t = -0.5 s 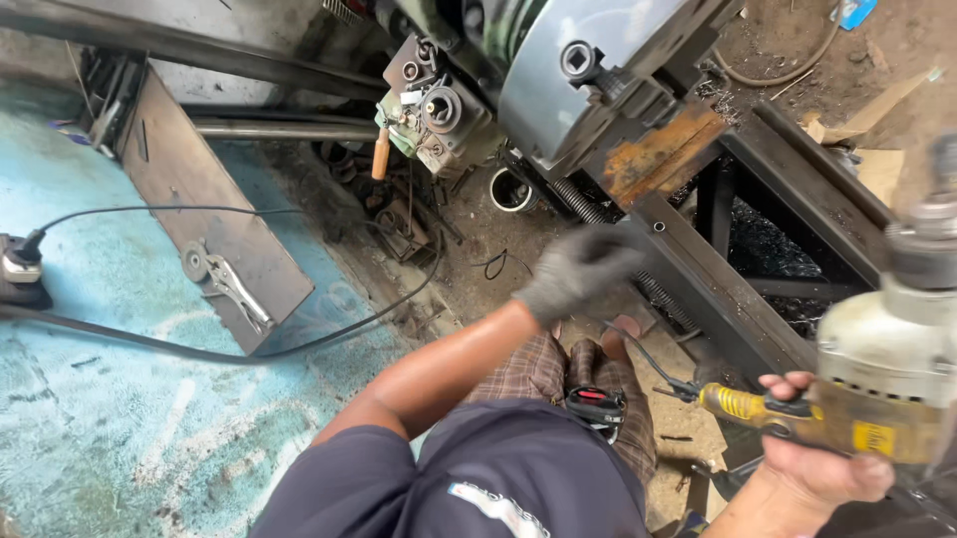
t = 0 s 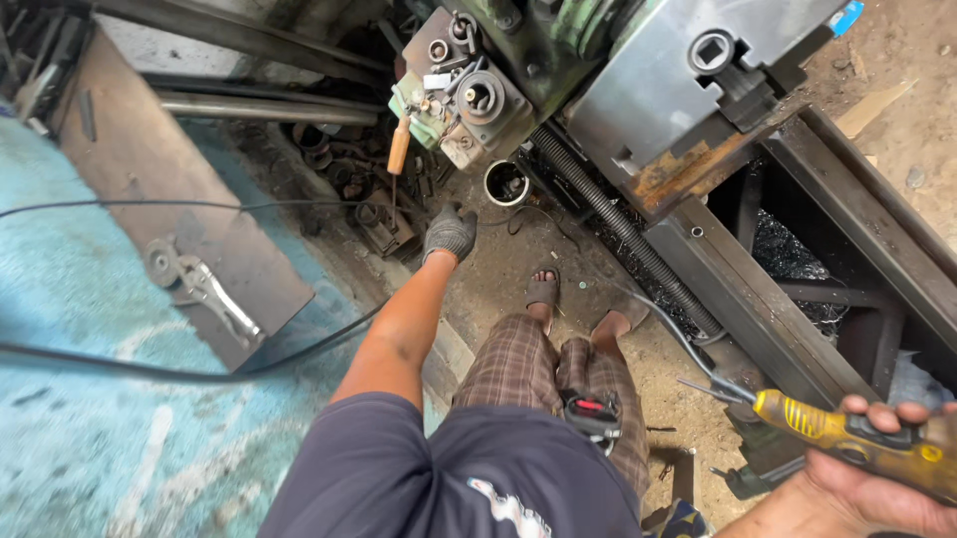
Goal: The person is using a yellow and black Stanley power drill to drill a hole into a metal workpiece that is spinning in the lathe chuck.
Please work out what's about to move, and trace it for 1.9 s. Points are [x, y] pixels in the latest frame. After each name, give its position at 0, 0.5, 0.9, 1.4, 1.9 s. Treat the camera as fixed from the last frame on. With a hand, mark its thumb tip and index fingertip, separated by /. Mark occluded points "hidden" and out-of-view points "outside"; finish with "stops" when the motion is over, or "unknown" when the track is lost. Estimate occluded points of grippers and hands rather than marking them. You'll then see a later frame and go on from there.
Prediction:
yellow and black power drill: [882, 445] [825, 437] [879, 426] [946, 490] outside
wooden-handled switch lever: [398, 146] [398, 146] [398, 146] [398, 119] [401, 88]
left hand: [470, 208]/[456, 200] [516, 156]/[502, 148] [523, 188]/[515, 192] [371, 132]/[384, 132] [490, 166]/[486, 152]
right hand: outside/[952, 415] [900, 440]/[898, 418] [951, 465]/outside outside outside

